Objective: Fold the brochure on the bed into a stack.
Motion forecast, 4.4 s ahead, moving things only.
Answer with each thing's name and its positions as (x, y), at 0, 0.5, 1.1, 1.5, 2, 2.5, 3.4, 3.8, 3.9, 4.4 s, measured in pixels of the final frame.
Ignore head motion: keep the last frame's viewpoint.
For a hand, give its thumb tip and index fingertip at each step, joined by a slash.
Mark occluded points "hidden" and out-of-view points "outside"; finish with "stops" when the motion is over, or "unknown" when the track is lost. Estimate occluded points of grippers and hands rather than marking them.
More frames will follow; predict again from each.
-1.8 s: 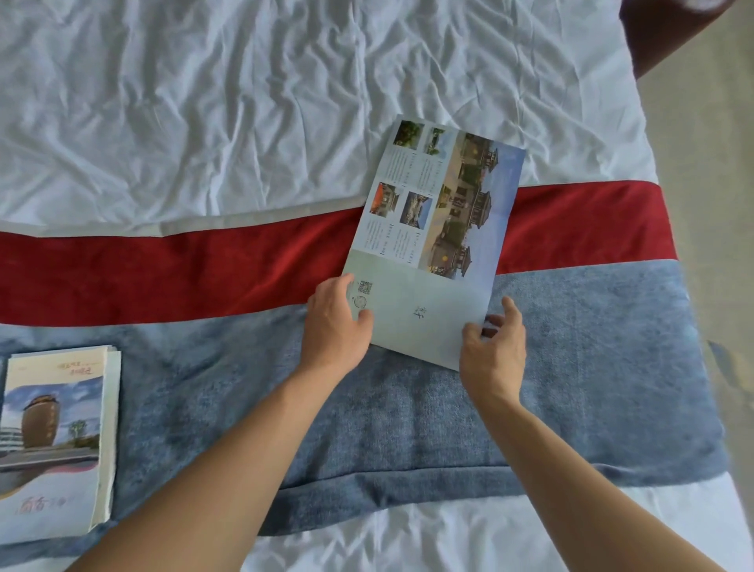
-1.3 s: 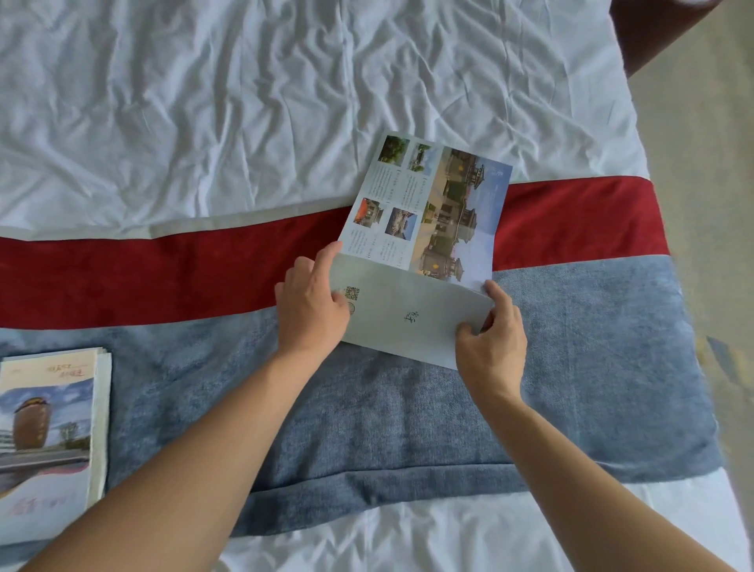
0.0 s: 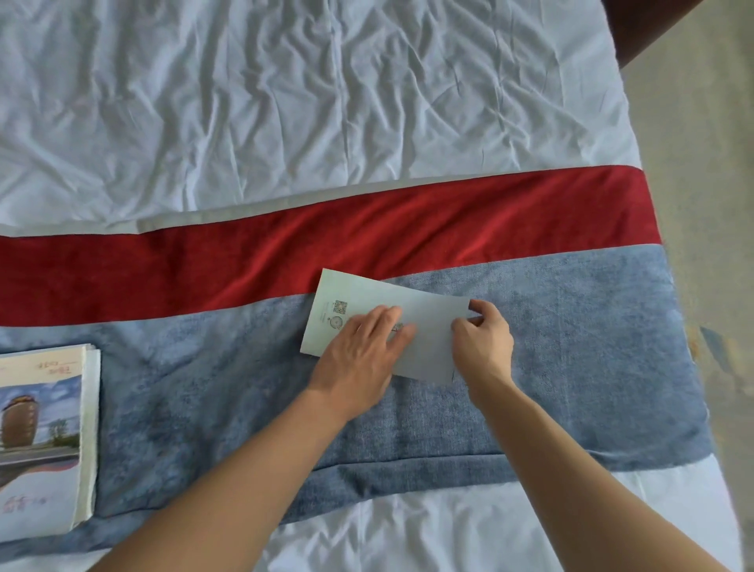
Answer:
folding brochure with horse statue cover: (398, 324) (377, 269) (206, 288) (96, 368) (23, 444) (22, 443) (29, 438) (39, 438) (32, 439) (32, 438)
left hand: (380, 367)/(399, 330) (348, 295)/(356, 294) (159, 312)/(159, 304) (25, 369)/(20, 361) outside outside (40, 481)/(13, 416) (55, 499)/(24, 436) (51, 497)/(15, 435) (25, 453)/outside
right hand: (464, 324)/(459, 301) (459, 285)/(452, 266) (280, 298)/(291, 264) (165, 353)/(154, 351) (66, 441)/(61, 386) (57, 438)/(70, 378) (30, 437)/(34, 385) (42, 407)/(41, 362) (34, 398)/(43, 349) (61, 408)/(52, 370)

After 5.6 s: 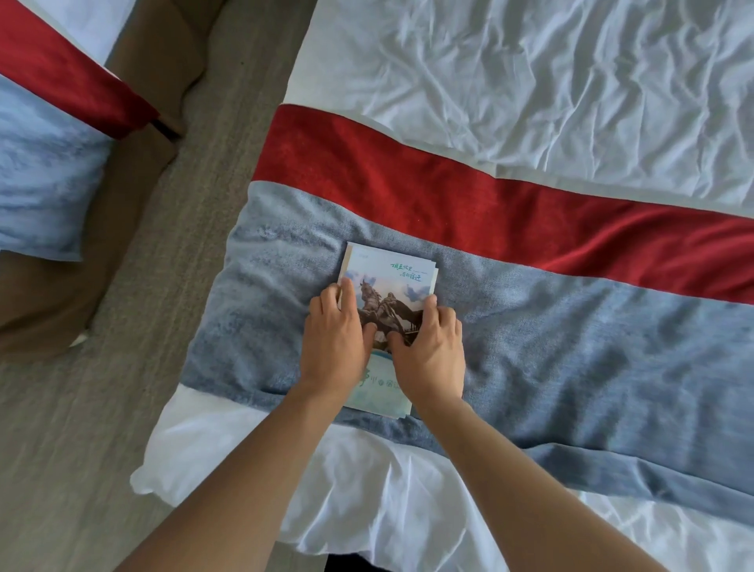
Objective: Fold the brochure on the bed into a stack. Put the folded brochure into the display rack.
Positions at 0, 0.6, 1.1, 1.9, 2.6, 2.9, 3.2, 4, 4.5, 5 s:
folding brochure with horse statue cover: (384, 326) (396, 312) (451, 276) (448, 286) (581, 286) outside outside hidden hidden hidden
left hand: (372, 323)/(342, 274) (373, 304)/(355, 274) (413, 279)/(400, 246) (409, 280)/(408, 218) (545, 283)/(557, 217) (753, 235)/outside outside unknown
right hand: (394, 332)/(429, 299) (424, 324)/(448, 279) (482, 297)/(493, 262) (474, 296)/(515, 226) (617, 312)/(639, 230) outside outside unknown

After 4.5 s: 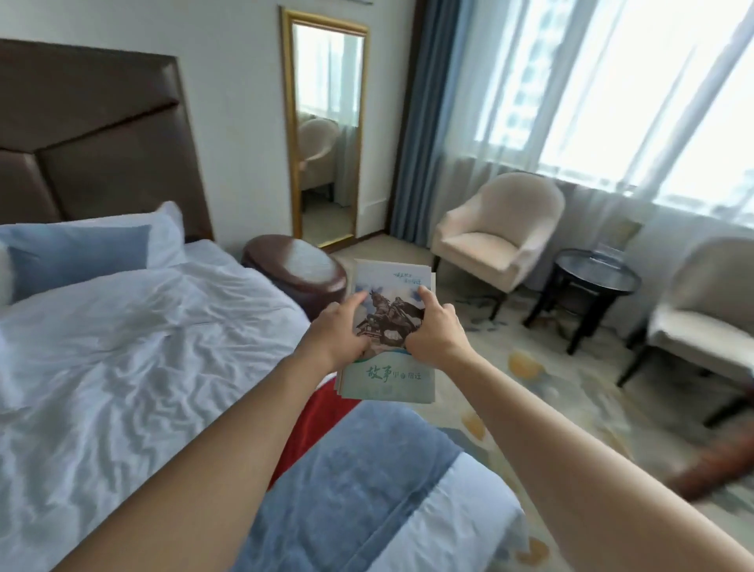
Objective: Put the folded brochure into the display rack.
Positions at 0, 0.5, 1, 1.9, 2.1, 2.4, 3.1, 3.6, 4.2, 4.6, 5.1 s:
folding brochure with horse statue cover: (390, 330) (620, 370) (734, 376) (677, 297) (676, 282) (669, 264) (631, 231) (631, 217) (633, 214) (623, 213) (611, 235)
left hand: (368, 340)/(364, 291) (601, 372)/(597, 324) (706, 373)/(703, 326) (660, 293)/(661, 267) (661, 280)/(662, 256) (655, 263)/(654, 242) (620, 228)/(621, 213) (622, 216)/(622, 205) (625, 212)/(626, 204) (616, 213)/(617, 204) (605, 234)/(605, 227)
right hand: (409, 335)/(420, 285) (656, 383)/(670, 332) outside (698, 301)/(715, 273) (694, 287)/(711, 262) (687, 269)/(696, 246) (642, 233)/(652, 217) (640, 220)/(650, 206) (641, 216)/(649, 206) (629, 216)/(638, 208) (617, 239)/(622, 232)

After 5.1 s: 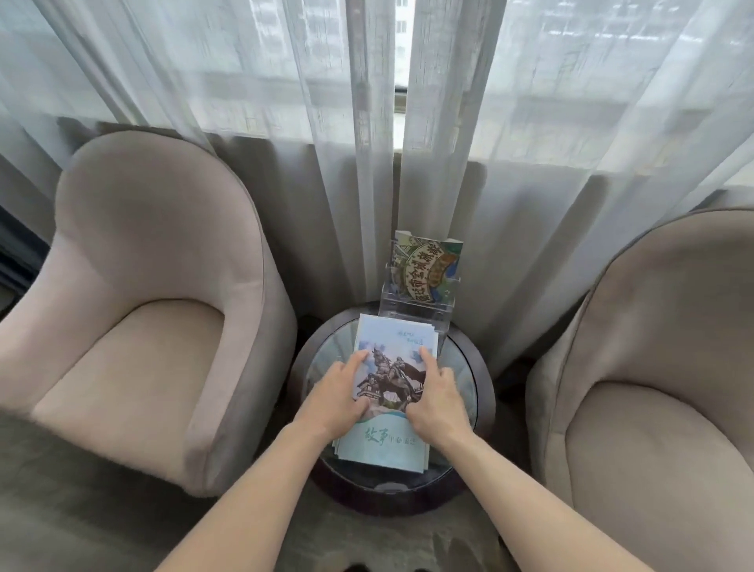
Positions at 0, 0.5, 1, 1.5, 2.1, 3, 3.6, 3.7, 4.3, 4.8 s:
folding brochure with horse statue cover: (389, 389) (387, 409) (388, 406) (390, 406) (389, 409) (391, 367) (406, 317) (414, 303) (434, 251) (428, 243)
stack of brochures with brown jar cover: hidden hidden hidden hidden hidden hidden (420, 261) (426, 247) (442, 204) (437, 204)
left hand: (368, 398)/(366, 347) (370, 416)/(373, 375) (368, 414)/(372, 388) (372, 410)/(370, 382) (371, 390)/(371, 388) (370, 349)/(370, 350) (386, 294)/(384, 295) (393, 282)/(391, 282) (413, 234)/(410, 233) (408, 228)/(406, 226)
right hand: (409, 402)/(419, 347) (407, 426)/(414, 379) (402, 422)/(411, 387) (403, 418)/(425, 391) (404, 415)/(415, 405) (409, 371)/(421, 362) (429, 317)/(445, 306) (436, 304)/(452, 292) (453, 254)/(467, 245) (445, 248)/(457, 240)

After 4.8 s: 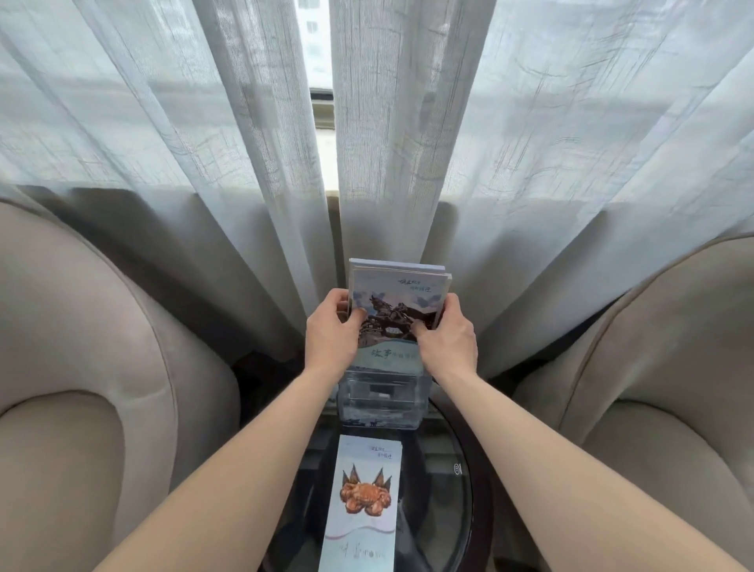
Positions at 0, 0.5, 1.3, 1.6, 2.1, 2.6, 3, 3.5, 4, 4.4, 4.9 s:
folding brochure with horse statue cover: (392, 321) (389, 347) (380, 334) (381, 327) (388, 347) (386, 358) (383, 353) (385, 354) (393, 344) stops
stack of brochures with brown jar cover: (398, 265) (393, 304) (384, 283) (381, 275) (392, 305) (391, 322) (383, 313) (382, 312) (350, 331) stops
left hand: (363, 304)/(360, 303) (359, 333)/(358, 331) (352, 318)/(348, 316) (351, 312)/(347, 311) (360, 334)/(359, 332) (355, 346)/(349, 337) (350, 350)/(344, 331) (357, 353)/(340, 327) (344, 443)/(332, 429) (349, 475)/(334, 461) (339, 473)/(341, 466)
right hand: (416, 322)/(430, 310) (411, 348)/(425, 339) (410, 326)/(421, 324) (410, 318)/(421, 320) (415, 342)/(423, 341) (412, 351)/(426, 343) (414, 349)/(422, 332) (418, 355)/(428, 328) (408, 457)/(415, 444) (394, 483)/(401, 467) (390, 486)/(399, 467)

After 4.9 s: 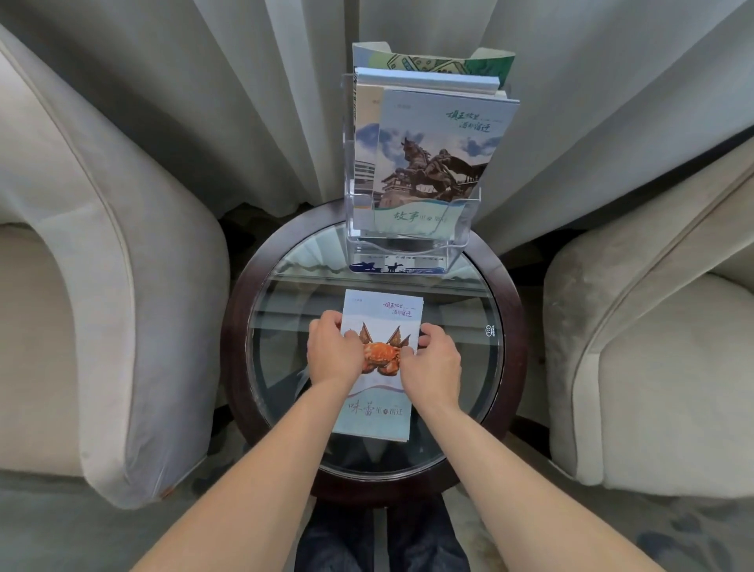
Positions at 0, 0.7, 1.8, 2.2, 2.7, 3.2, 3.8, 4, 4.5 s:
brochure with orange crab cover: (379, 364) (412, 253) (425, 200) (412, 199) (411, 201) (415, 198) (438, 199) (437, 201) (447, 188)
left hand: (346, 329)/(348, 321) (351, 221)/(369, 217) (359, 184)/(371, 177) (358, 213)/(345, 189) (375, 240)/(356, 202) (377, 236)/(358, 201) (400, 238)/(380, 203) (406, 241)/(381, 202) (382, 181)/(341, 140)
right hand: (408, 345)/(420, 326) (446, 262)/(449, 270) (472, 207)/(461, 213) (464, 221)/(469, 210) (439, 231)/(450, 206) (449, 230)/(457, 202) (472, 238)/(490, 204) (469, 240)/(494, 206) (482, 197)/(509, 160)

